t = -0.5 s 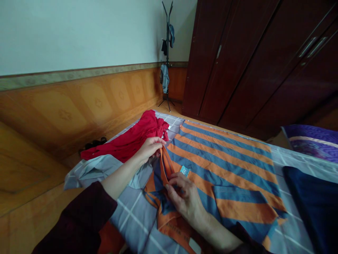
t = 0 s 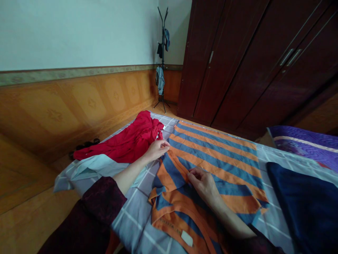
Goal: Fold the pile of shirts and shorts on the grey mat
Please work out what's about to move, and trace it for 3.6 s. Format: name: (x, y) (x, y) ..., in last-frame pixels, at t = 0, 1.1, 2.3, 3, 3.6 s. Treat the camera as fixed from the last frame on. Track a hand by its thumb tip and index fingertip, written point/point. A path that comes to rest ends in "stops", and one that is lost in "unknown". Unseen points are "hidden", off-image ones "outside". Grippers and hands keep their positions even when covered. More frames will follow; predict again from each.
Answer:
orange and blue striped T-shirt: (211, 173) (211, 172) (210, 175) (208, 171) (204, 179)
left hand: (170, 148)/(170, 147) (168, 149)/(164, 152) (177, 166)/(181, 156) (174, 188)/(178, 180) (155, 221)/(158, 233)
right hand: (189, 173)/(188, 180) (194, 172)/(193, 176) (177, 189)/(171, 187) (196, 205)/(187, 195) outside

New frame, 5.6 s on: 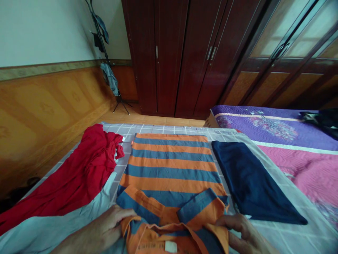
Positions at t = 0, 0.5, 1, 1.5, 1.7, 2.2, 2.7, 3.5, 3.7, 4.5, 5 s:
orange and blue striped T-shirt: (172, 189) (171, 160) (170, 160) (172, 159) (171, 159) (169, 183) (167, 184) (167, 180) stops
left hand: (123, 226)/(138, 217) (152, 139)/(152, 142) (150, 143)/(150, 142) (129, 176)/(128, 162) (131, 174)/(133, 162) (118, 187)/(124, 179) (148, 149)/(147, 154) (148, 148)/(147, 150) (148, 149)/(148, 151) (163, 172)/(166, 154) (142, 175)/(143, 160)
right hand: (221, 235)/(215, 235) (192, 142)/(196, 147) (191, 141)/(194, 145) (217, 181)/(210, 168) (221, 180)/(212, 177) (226, 198)/(219, 191) (190, 150)/(192, 153) (188, 145)/(187, 148) (187, 147)/(187, 149) (173, 163)/(174, 150) (186, 176)/(186, 161)

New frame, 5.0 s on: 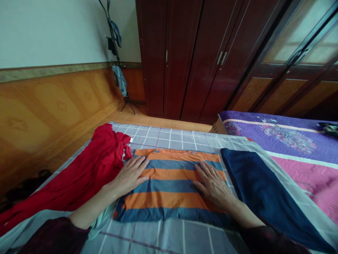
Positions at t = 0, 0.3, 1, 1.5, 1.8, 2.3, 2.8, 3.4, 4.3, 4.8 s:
orange and blue striped T-shirt: (174, 186) (173, 184) (178, 185) (178, 191) (176, 193) (176, 195) (172, 194) (169, 193) (169, 194) (170, 196)
left hand: (149, 178)/(150, 162) (132, 196)/(133, 185) (110, 224)/(131, 213) (108, 207)/(125, 211) (113, 210)/(136, 203) (171, 198)/(174, 176) (165, 183)/(165, 165) (165, 181)/(164, 164) (166, 184)/(165, 167) (165, 184)/(165, 167)
right hand: (194, 183)/(193, 167) (195, 190)/(193, 175) (237, 221)/(220, 209) (251, 228)/(231, 217) (238, 226)/(216, 210) (201, 184)/(202, 171) (203, 160)/(201, 163) (202, 159)/(201, 161) (190, 179)/(189, 165) (197, 189)/(197, 171)

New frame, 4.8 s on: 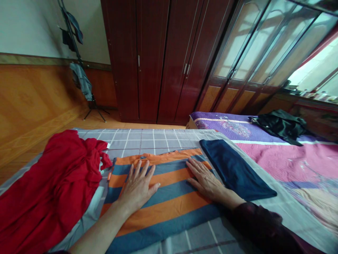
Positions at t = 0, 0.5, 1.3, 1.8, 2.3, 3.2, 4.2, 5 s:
left hand: (157, 183)/(154, 166) (156, 183)/(153, 166) (154, 183)/(152, 167) (155, 183)/(153, 167) (156, 183)/(153, 166) (157, 183)/(154, 166) (133, 160)/(134, 160) (129, 163)/(133, 157)
right hand: (188, 179)/(185, 163) (231, 188)/(230, 191) (237, 207)/(232, 205) (239, 205)/(236, 205) (245, 204)/(241, 204) (201, 179)/(192, 164) (157, 177)/(156, 162) (157, 177)/(156, 162)

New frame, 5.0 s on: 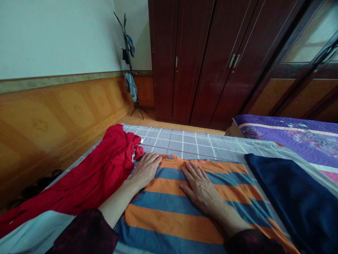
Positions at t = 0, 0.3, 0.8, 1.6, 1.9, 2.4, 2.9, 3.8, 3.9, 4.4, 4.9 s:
orange and blue striped T-shirt: (190, 205) (191, 204) (192, 203) (199, 207) (196, 209) (199, 210) (188, 208) (152, 204) (153, 202) (155, 203) (158, 207)
left hand: (156, 162)/(160, 157) (156, 163)/(157, 153) (143, 184)/(148, 175) (120, 228)/(112, 235) (110, 229)/(108, 237) (159, 222)/(168, 199) (149, 186)/(154, 174) (135, 166)/(141, 164) (137, 168)/(142, 166) (139, 182)/(144, 166) outside/(137, 227)
right hand: (182, 185)/(182, 168) (182, 185)/(182, 168) (181, 185)/(182, 168) (181, 184)/(182, 168) (181, 185)/(181, 169) (256, 214)/(252, 195) (264, 224)/(278, 230) (144, 189)/(144, 184) (132, 200)/(135, 192) (186, 246)/(168, 225) outside/(179, 251)

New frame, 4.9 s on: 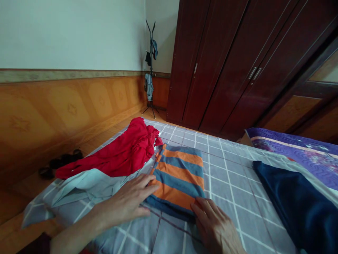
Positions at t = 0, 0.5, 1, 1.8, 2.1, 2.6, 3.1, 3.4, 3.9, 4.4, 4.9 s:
orange and blue striped T-shirt: (177, 181) (195, 186) (196, 186) (196, 185) (197, 185) (195, 184) (195, 184) (194, 184) (194, 187) (191, 190) (190, 189)
left hand: (148, 207)/(161, 191) (191, 226)/(191, 222) (164, 155)/(163, 156) (159, 155)/(159, 157) (167, 154)/(170, 151) (196, 188)/(194, 168) (192, 189)/(190, 169) (212, 182)/(214, 170) (204, 170)/(208, 161) (205, 173)/(204, 158) (202, 164)/(198, 152)
right hand: (203, 217)/(192, 212) (245, 206)/(235, 205) (191, 229)/(182, 212) (190, 217)/(185, 217) (186, 219)/(182, 217) (201, 193)/(202, 181) (197, 193)/(207, 176) (199, 193)/(211, 175) (200, 194)/(210, 174) (200, 195)/(208, 177) (205, 194)/(207, 185)

